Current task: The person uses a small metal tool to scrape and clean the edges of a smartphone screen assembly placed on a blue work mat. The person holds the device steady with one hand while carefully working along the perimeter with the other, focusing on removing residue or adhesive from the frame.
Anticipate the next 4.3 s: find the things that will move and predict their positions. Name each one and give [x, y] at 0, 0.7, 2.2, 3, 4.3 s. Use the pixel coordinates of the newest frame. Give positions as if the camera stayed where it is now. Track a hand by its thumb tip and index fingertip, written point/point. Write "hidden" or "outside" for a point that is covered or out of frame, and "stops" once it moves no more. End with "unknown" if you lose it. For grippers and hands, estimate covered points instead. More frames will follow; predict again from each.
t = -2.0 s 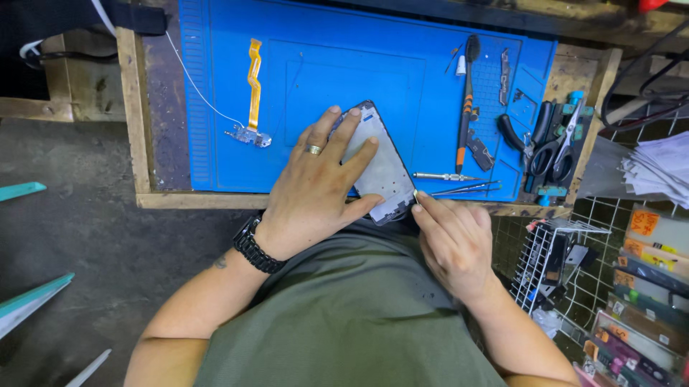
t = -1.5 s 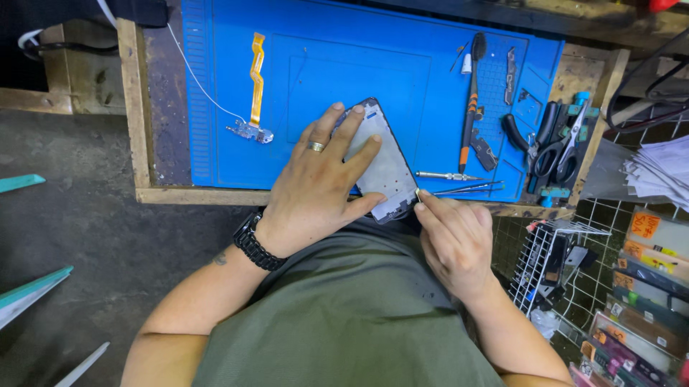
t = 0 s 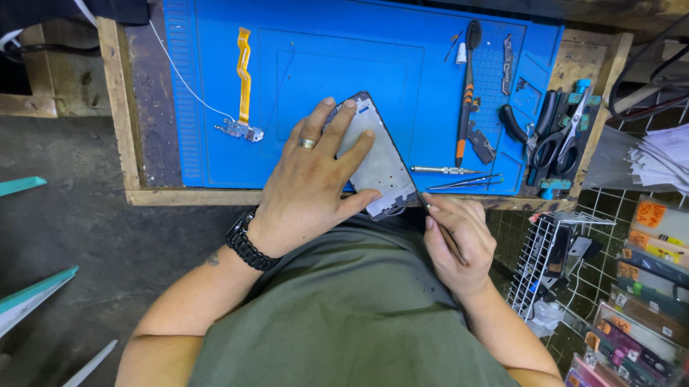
small metal scraping tool: [441, 228] [434, 221] [415, 196] stops
right hand: [428, 214]/[434, 209] [423, 209]/[429, 205] [419, 211]/[419, 202] [417, 223]/[413, 207] [418, 217]/[419, 208]

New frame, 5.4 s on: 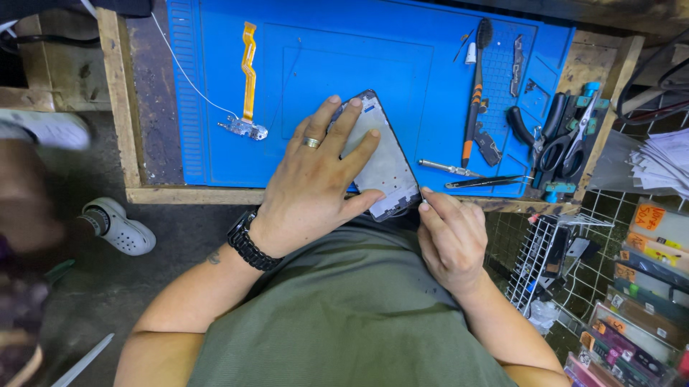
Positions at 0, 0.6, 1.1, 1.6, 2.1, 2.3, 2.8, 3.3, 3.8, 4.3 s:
small metal scraping tool: [423, 198] [422, 200] [420, 196] [419, 196] [414, 189] [416, 195] [414, 187] [414, 190] [411, 181] [412, 188]
right hand: [424, 216]/[423, 205] [425, 219]/[422, 205] [426, 222]/[422, 206] [425, 220]/[420, 204] [421, 216]/[416, 198] [423, 218]/[416, 200] [421, 215]/[416, 196] [420, 214]/[413, 193] stops

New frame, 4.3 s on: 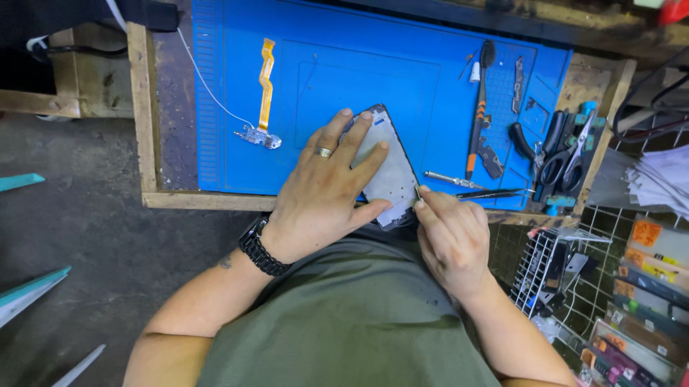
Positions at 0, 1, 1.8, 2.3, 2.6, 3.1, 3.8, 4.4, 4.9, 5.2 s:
small metal scraping tool: [419, 193] [469, 238] [428, 194] [427, 194] [425, 196] [422, 189] [422, 188] [417, 180] [414, 171] [416, 176]
right hand: [424, 218]/[418, 197] [457, 230]/[460, 217] [424, 210]/[433, 202] [425, 209]/[430, 202] [427, 213]/[429, 204] [422, 204]/[424, 195] [423, 204]/[422, 194] [420, 197]/[419, 186] [416, 192]/[416, 181] [417, 199]/[415, 186]

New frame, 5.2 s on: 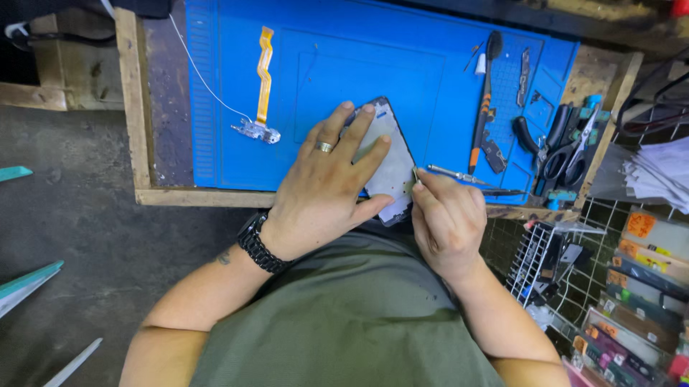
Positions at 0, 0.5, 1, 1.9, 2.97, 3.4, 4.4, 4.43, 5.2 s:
small metal scraping tool: [417, 176] [409, 165] [411, 172] [408, 161] [407, 162] [406, 157] [403, 160] [402, 158] [402, 154]
right hand: [417, 199]/[416, 187] [414, 191]/[412, 175] [412, 190]/[410, 178] [412, 182]/[410, 171] [408, 183]/[406, 170] [408, 180]/[406, 166] [404, 180]/[402, 165] stops

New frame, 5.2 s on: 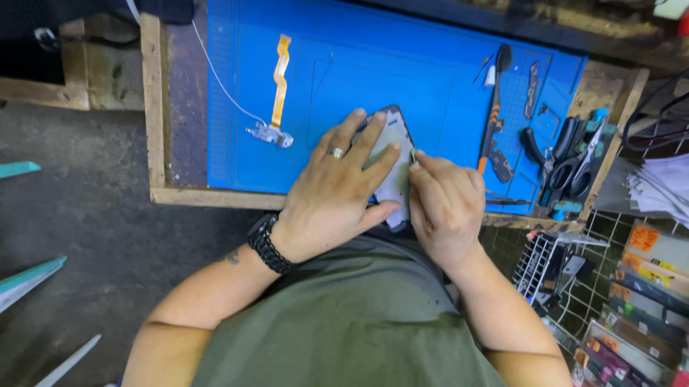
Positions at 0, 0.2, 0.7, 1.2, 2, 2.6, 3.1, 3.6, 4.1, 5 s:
small metal scraping tool: [413, 158] [409, 144] [411, 154] [414, 150] [413, 152] [411, 144] [411, 149] [408, 139] stops
right hand: [413, 180]/[412, 166] [412, 172]/[410, 156] [412, 176]/[411, 159] [415, 176]/[413, 161] [414, 175]/[412, 162] [413, 168]/[412, 155] [412, 172]/[409, 157] [415, 165]/[412, 151] [411, 164]/[409, 150] [409, 165]/[409, 151]

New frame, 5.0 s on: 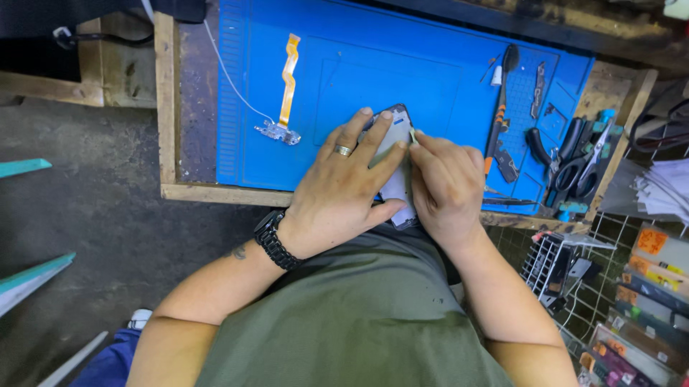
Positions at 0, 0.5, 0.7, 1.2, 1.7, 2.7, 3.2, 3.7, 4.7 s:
small metal scraping tool: [413, 137] [441, 178] [427, 168] [412, 144] [414, 139] [412, 139] [412, 140] [410, 135] [409, 120]
right hand: [414, 162]/[413, 148] [425, 156]/[430, 149] [417, 156]/[422, 151] [412, 162]/[411, 148] [417, 156]/[419, 149] [413, 157]/[416, 148] [411, 158]/[413, 149] [413, 157]/[412, 146] [412, 147]/[411, 133]

